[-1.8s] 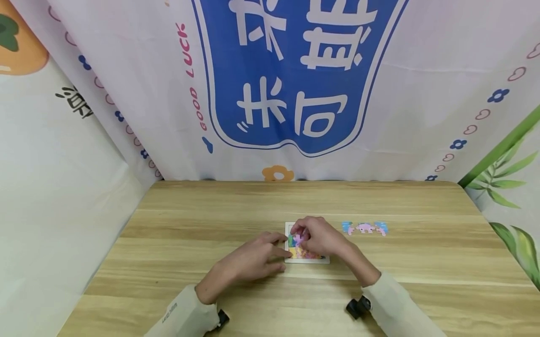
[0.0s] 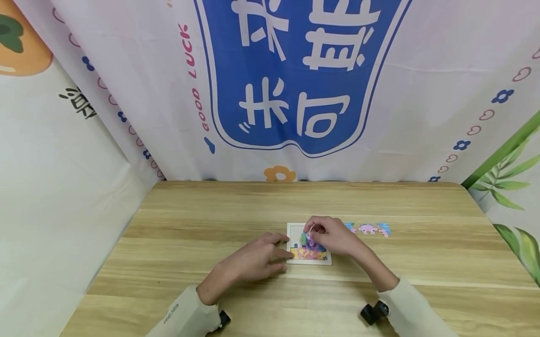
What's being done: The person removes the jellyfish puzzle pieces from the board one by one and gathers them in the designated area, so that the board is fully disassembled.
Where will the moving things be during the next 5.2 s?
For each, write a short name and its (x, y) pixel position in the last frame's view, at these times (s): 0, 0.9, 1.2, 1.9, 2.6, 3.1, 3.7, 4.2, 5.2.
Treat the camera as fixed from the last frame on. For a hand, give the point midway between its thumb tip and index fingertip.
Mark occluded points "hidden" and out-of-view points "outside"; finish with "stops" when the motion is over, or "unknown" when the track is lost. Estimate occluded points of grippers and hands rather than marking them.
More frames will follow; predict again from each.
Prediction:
green and pink puzzle piece: (307, 240) (334, 244) (344, 245) (356, 245) (355, 243) (355, 244) hidden hidden hidden
right hand: (301, 235) (326, 239) (336, 240) (348, 240) (345, 242) (345, 241) (332, 240) (315, 239) (303, 242)

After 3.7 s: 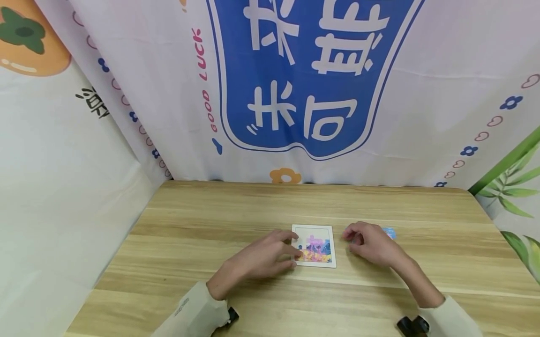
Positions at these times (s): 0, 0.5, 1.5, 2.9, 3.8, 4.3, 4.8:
right hand: (337, 242) (320, 241) (308, 243) (309, 242) (306, 237) (308, 237) (318, 239)

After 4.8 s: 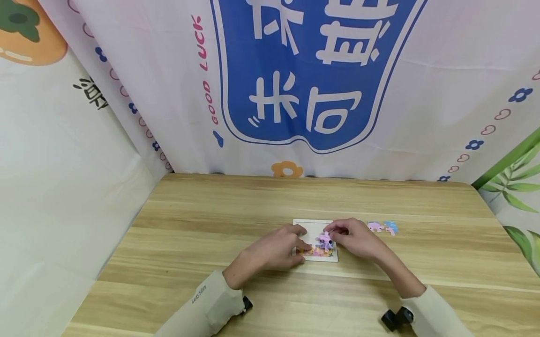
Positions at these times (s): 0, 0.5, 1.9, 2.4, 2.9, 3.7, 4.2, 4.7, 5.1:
pink and purple puzzle piece: (325, 240) (343, 242) (384, 241) (380, 242) (379, 242) hidden hidden hidden hidden
right hand: (319, 234) (336, 234) (376, 234) (372, 240) (371, 240) (357, 238) (339, 238) (325, 237) (318, 239)

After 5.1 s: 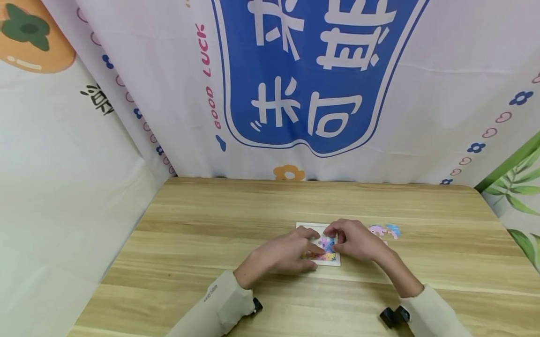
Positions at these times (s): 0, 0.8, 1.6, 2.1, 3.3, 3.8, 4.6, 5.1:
blue and pink puzzle piece: (327, 243) (327, 243) (327, 244) (330, 243) (375, 246) (391, 246) (399, 248) (399, 248)
right hand: (321, 242) (322, 242) (321, 237) (324, 237) (366, 239) (381, 239) (390, 241) (390, 243)

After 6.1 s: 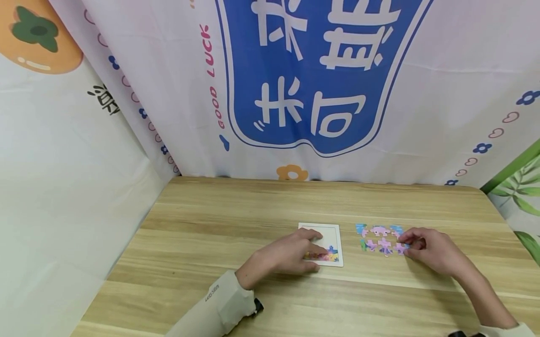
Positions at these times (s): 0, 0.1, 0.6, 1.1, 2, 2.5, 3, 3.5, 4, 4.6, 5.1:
yellow and orange puzzle piece: hidden hidden (307, 255) (307, 255) (307, 255) (308, 254) (307, 254) (308, 253) (318, 257) (337, 260) (358, 260)
left hand: (315, 260) (315, 260) (305, 258) (294, 264) (292, 270) (292, 271) unknown
right hand: (393, 245) (392, 245) (358, 242) (327, 244) (304, 253) (304, 251) (302, 248) (302, 246) (311, 249) (329, 252) (349, 253)

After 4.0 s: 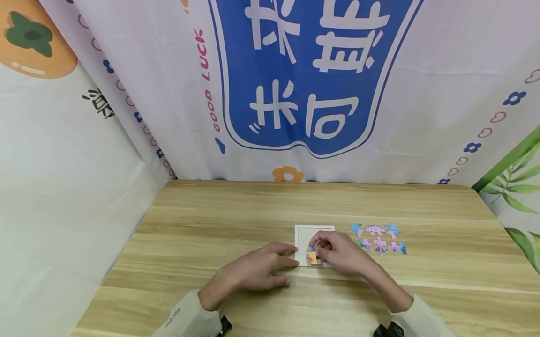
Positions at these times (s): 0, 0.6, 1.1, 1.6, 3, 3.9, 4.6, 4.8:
yellow and orange puzzle piece: (314, 257) (333, 260) (354, 259) (369, 262) (367, 263) (365, 265) hidden hidden
right hand: (307, 249) (325, 252) (345, 252) (359, 254) (358, 258) (336, 246) (317, 248) (312, 251)

